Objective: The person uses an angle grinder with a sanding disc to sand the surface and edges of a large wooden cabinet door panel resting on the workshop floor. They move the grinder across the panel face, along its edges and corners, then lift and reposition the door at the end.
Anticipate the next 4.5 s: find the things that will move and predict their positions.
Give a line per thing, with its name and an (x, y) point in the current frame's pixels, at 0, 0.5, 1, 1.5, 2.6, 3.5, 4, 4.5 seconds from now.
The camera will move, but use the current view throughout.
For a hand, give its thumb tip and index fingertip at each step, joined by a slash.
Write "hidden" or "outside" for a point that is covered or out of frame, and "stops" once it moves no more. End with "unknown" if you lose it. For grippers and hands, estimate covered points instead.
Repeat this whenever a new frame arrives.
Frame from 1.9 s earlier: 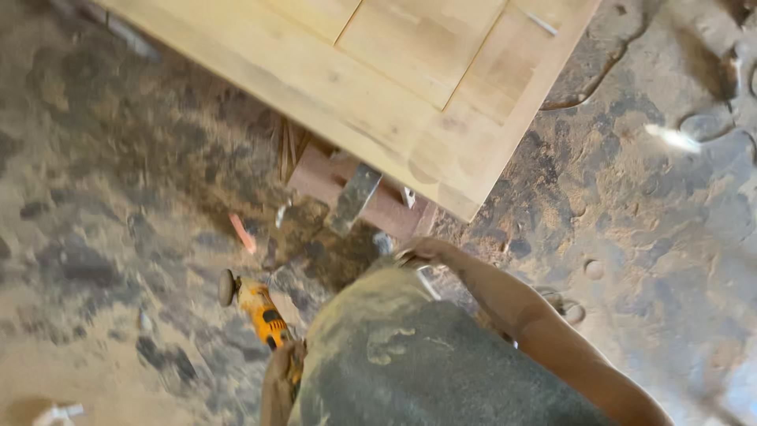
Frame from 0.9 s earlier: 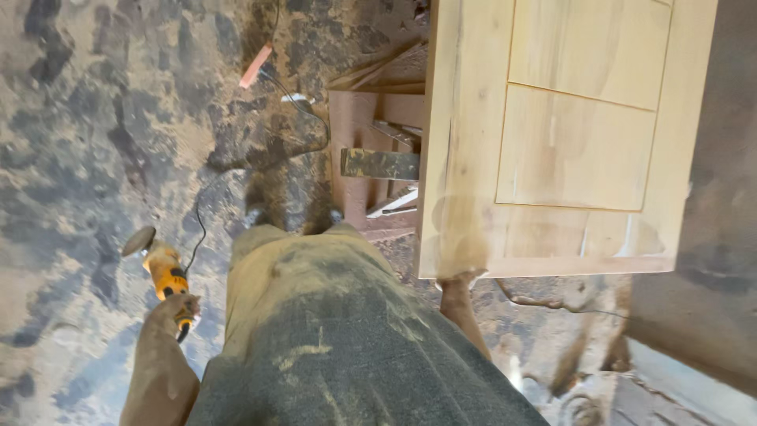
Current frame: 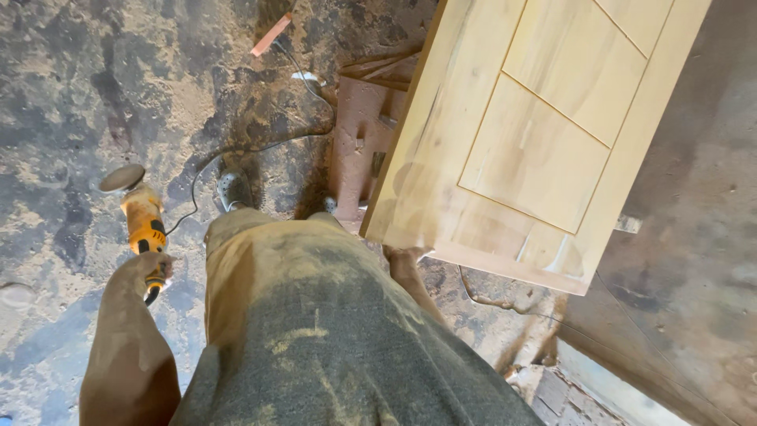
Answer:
yellow angle grinder with sanding disc: (143, 225) (88, 204) (74, 138) outside outside outside outside outside
large wooden door panel: (550, 130) (539, 101) outside outside outside outside outside outside
left hand: (187, 249)/(184, 255) (139, 236)/(135, 241) (131, 173)/(116, 181) outside outside outside outside outside
right hand: (430, 224)/(410, 215) (372, 241)/(375, 235) (455, 182)/(468, 201) outside outside outside outside outside

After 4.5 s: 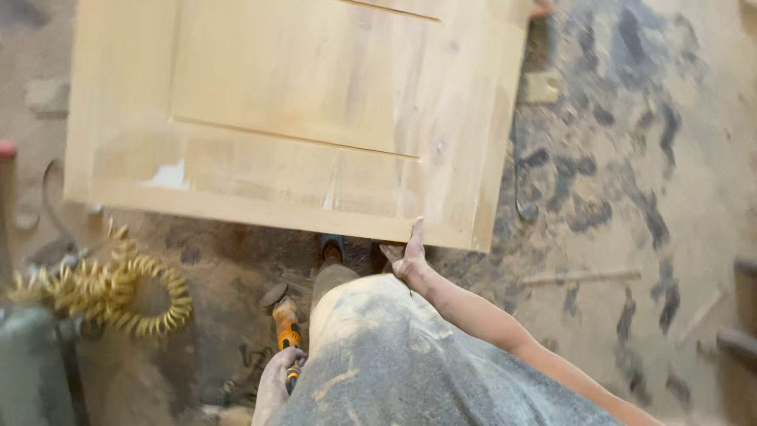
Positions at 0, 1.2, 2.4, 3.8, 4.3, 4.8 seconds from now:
yellow angle grinder with sanding disc: (287, 330) (288, 272) (372, 269) (715, 304) (749, 268) (711, 196)
large wooden door panel: (298, 95) (381, 6) (756, 144) stops
left hand: (310, 348)/(308, 353) (334, 279)/(333, 284) (366, 296)/(363, 302) (656, 329)/(654, 323) (722, 301)/(702, 276) (704, 229)/(668, 227)
right hand: (423, 215)/(394, 223) (523, 209)/(488, 201) (516, 246)/(484, 246) outside/(751, 281) outside (731, 176)/(706, 174)

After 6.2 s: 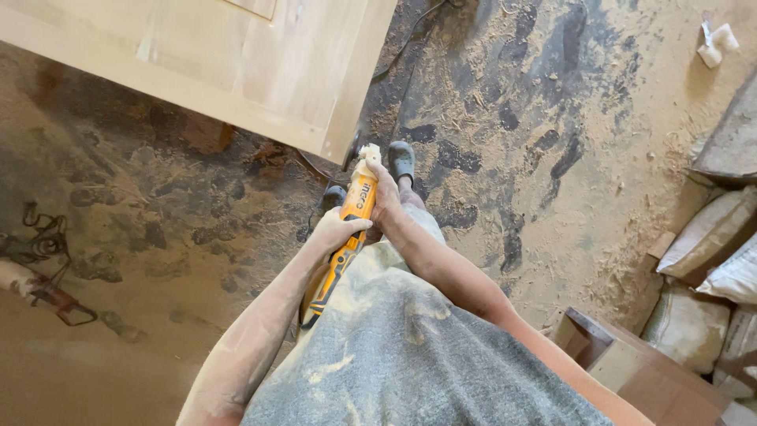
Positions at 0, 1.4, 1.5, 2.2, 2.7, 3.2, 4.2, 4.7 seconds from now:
yellow angle grinder with sanding disc: (354, 222) (353, 234) (351, 232) (367, 182) (385, 131) (367, 187) (364, 192) (349, 229)
left hand: (369, 224)/(362, 219) (367, 234)/(361, 233) (366, 234)/(359, 233) (385, 178)/(377, 183) (407, 123)/(394, 133) (386, 184)/(377, 190) (383, 186)/(376, 191) (366, 227)/(359, 231)
right hand: (369, 158)/(359, 167) (364, 170)/(354, 181) (363, 170)/(354, 179) (376, 119)/(368, 131) (398, 62)/(389, 75) (376, 123)/(369, 135) (375, 129)/(367, 139) (360, 169)/(352, 179)

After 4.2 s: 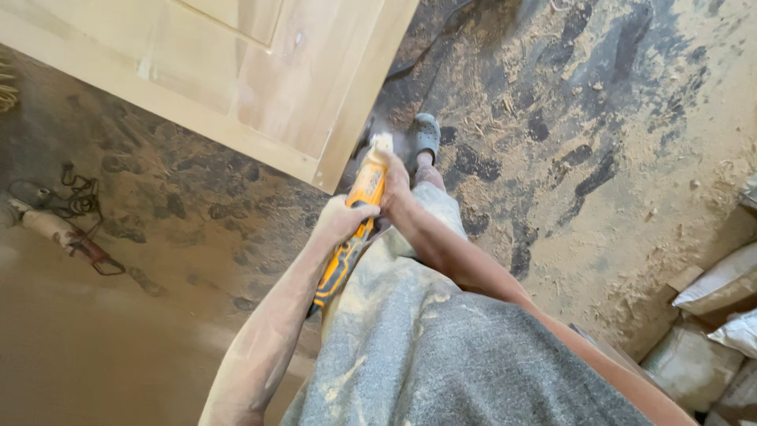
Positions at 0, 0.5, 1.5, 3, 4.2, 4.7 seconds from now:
yellow angle grinder with sanding disc: (358, 209) (340, 243) (382, 149) (434, 43) (399, 110) (416, 68)
left hand: (376, 210)/(370, 211) (355, 246)/(350, 246) (405, 143)/(394, 149) (463, 27)/(447, 43) (425, 101)/(410, 111) (441, 60)/(427, 74)
right hand: (378, 144)/(369, 154) (359, 182)/(351, 191) (405, 77)/(395, 89) outside (423, 29)/(411, 46) outside

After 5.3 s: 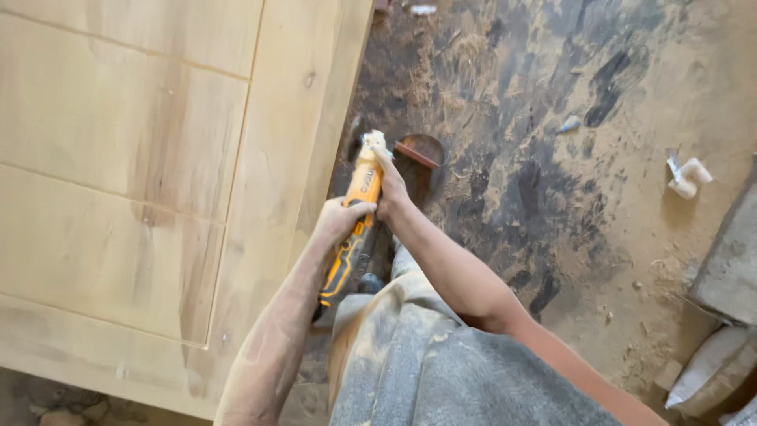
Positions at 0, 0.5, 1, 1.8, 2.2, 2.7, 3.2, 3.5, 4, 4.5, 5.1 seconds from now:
yellow angle grinder with sanding disc: (356, 213) (368, 271) (332, 340) (343, 260) (359, 211) (353, 222) (357, 200) (369, 157) (389, 79) (380, 115) (378, 106)
left hand: (374, 208)/(370, 210) (383, 268)/(364, 262) (349, 332)/(336, 322) (359, 253)/(349, 248) (375, 200)/(365, 199) (371, 210)/(362, 210) (374, 187)/(365, 188) (388, 144)/(378, 150) (408, 63)/(398, 72) (397, 98)/(389, 104) (398, 93)/(388, 99)
right hand: (373, 146)/(359, 157) (375, 229)/(364, 233) (334, 292)/(322, 302) (348, 213)/(336, 224) (363, 164)/(351, 176) (359, 173)/(347, 185) (363, 150)/(351, 162) (375, 108)/(362, 122) (395, 26)/(381, 43) (384, 62)/(373, 75) (385, 51)/(372, 64)

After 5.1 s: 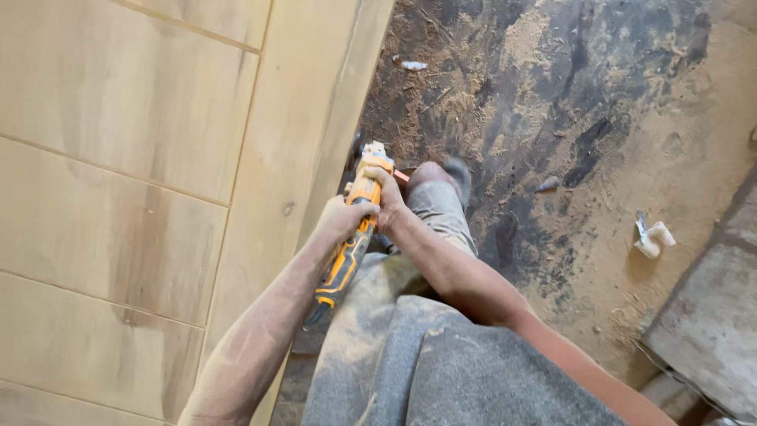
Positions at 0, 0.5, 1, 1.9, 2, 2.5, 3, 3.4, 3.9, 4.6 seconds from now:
yellow angle grinder with sanding disc: (356, 218) (369, 186) (359, 217) (401, 65) (409, 45) outside outside outside outside outside
left hand: (375, 210)/(366, 207) (390, 172)/(379, 172) (377, 208)/(363, 200) (426, 48)/(415, 51) (434, 26)/(422, 30) outside outside outside outside outside
right hand: (365, 166)/(352, 173) (376, 134)/(360, 148) (366, 164)/(352, 174) (413, 12)/(395, 31) outside/(401, 13) outside outside outside outside outside

